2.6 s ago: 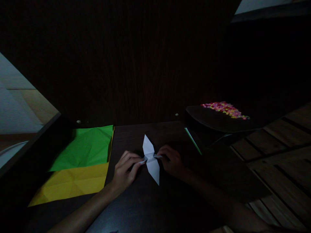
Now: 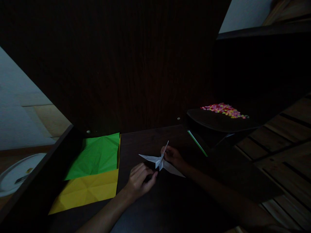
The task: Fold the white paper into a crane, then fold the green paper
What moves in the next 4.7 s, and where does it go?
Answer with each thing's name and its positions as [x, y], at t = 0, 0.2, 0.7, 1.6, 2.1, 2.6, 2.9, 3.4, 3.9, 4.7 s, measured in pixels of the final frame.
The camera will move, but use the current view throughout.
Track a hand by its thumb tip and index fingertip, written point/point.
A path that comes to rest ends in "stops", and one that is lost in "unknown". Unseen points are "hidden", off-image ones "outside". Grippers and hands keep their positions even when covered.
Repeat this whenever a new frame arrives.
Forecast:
white paper crane: [159, 163] [158, 166] [158, 168] [178, 136] [177, 132] [175, 132] stops
left hand: [154, 173]/[154, 176] [154, 172]/[154, 178] [155, 174]/[153, 184] stops
right hand: [164, 154]/[163, 155] [162, 156]/[162, 157] [161, 158]/[162, 159] [179, 130]/[179, 131] [177, 126]/[177, 127] [182, 128]/[178, 126] [176, 136]/[177, 128] [173, 136]/[175, 130] [173, 134]/[175, 130] [178, 139]/[181, 132]

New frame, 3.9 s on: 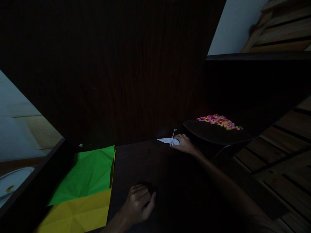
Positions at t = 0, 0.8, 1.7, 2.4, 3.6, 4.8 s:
green paper sheet: [87, 173] [87, 173] [87, 173] [85, 174] [90, 182] [149, 192]
left hand: [153, 192]/[150, 207] [153, 192]/[150, 206] [114, 165]/[103, 157] [113, 167]/[104, 158] [114, 174]/[114, 160] [163, 197]/[154, 171]
right hand: [171, 146]/[172, 141] [175, 152]/[178, 145] [164, 173]/[169, 184] [165, 174]/[171, 186] [161, 175]/[170, 186] [155, 189]/[149, 173]

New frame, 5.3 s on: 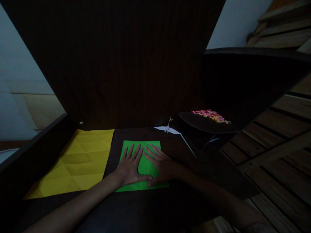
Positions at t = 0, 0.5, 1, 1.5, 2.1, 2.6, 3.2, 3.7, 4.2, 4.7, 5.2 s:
left hand: [150, 179]/[144, 149] [145, 177]/[141, 149] [142, 188]/[138, 153] [140, 184]/[138, 154] [130, 165]/[125, 150] [134, 171]/[132, 154] [125, 175]/[137, 165] [124, 177]/[132, 162] [126, 166]/[132, 160] [126, 160]/[123, 147] [124, 159]/[113, 137]
right hand: [148, 187]/[143, 153] [149, 184]/[144, 152] [150, 166]/[151, 143] [150, 156]/[151, 139] [153, 152]/[152, 141] [157, 151]/[158, 152] [159, 147]/[154, 147] [159, 147]/[156, 145] [158, 149]/[159, 140] [159, 156]/[157, 139] [157, 156]/[157, 149]

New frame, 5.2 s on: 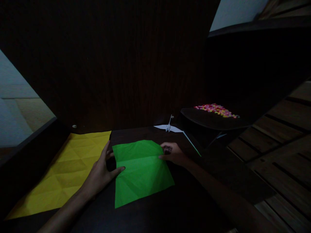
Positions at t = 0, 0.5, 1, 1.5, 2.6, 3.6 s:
green paper sheet: [142, 170] [144, 176] [144, 181] [144, 181] [145, 180] [148, 180]
left hand: [123, 165]/[109, 140] [122, 169]/[129, 163] [121, 174]/[132, 164] [120, 174]/[132, 167] [120, 176]/[137, 171] [140, 192]/[149, 175]
right hand: [159, 159]/[158, 150] [159, 160]/[158, 155] [158, 159]/[157, 158] [159, 159]/[158, 157] [168, 158]/[156, 161] [149, 175]/[140, 165]

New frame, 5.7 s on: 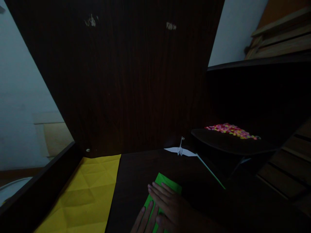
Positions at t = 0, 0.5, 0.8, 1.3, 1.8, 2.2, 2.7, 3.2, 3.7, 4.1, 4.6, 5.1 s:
green paper sheet: [159, 208] [159, 207] [158, 210] [160, 212] [160, 209] [157, 213] [158, 214] [149, 207] [151, 210] [152, 211] [158, 217] [160, 219]
right hand: [156, 221]/[147, 191] [159, 198]/[152, 178] [159, 196]/[154, 174] [161, 196]/[154, 179] [155, 211]/[149, 186] [159, 191]/[154, 173] [160, 180]/[155, 168] [161, 182]/[159, 170] [159, 181]/[156, 171] [161, 178]/[157, 174] [161, 180]/[157, 169] [154, 201]/[148, 194]

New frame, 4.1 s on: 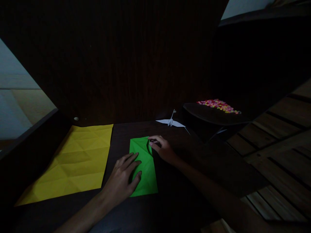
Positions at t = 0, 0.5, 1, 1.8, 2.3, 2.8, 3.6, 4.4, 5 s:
green paper sheet: [142, 165] [146, 168] [148, 169] [148, 171] [150, 172] [151, 171] [151, 172] [145, 176] [146, 178]
left hand: [139, 172]/[142, 163] [139, 176]/[147, 164] [141, 173]/[137, 152] [136, 167]/[140, 159] [135, 167]/[135, 150] [136, 168]/[134, 150] [137, 168]/[141, 157] [127, 164]/[138, 149] [136, 170]/[140, 157]
right hand: [150, 143]/[147, 140] [151, 144]/[148, 136] [144, 159]/[139, 154] [146, 160]/[140, 157] [154, 160]/[149, 157] [153, 159]/[149, 142] [151, 157]/[148, 139] [145, 162]/[138, 154] [147, 155]/[147, 140]

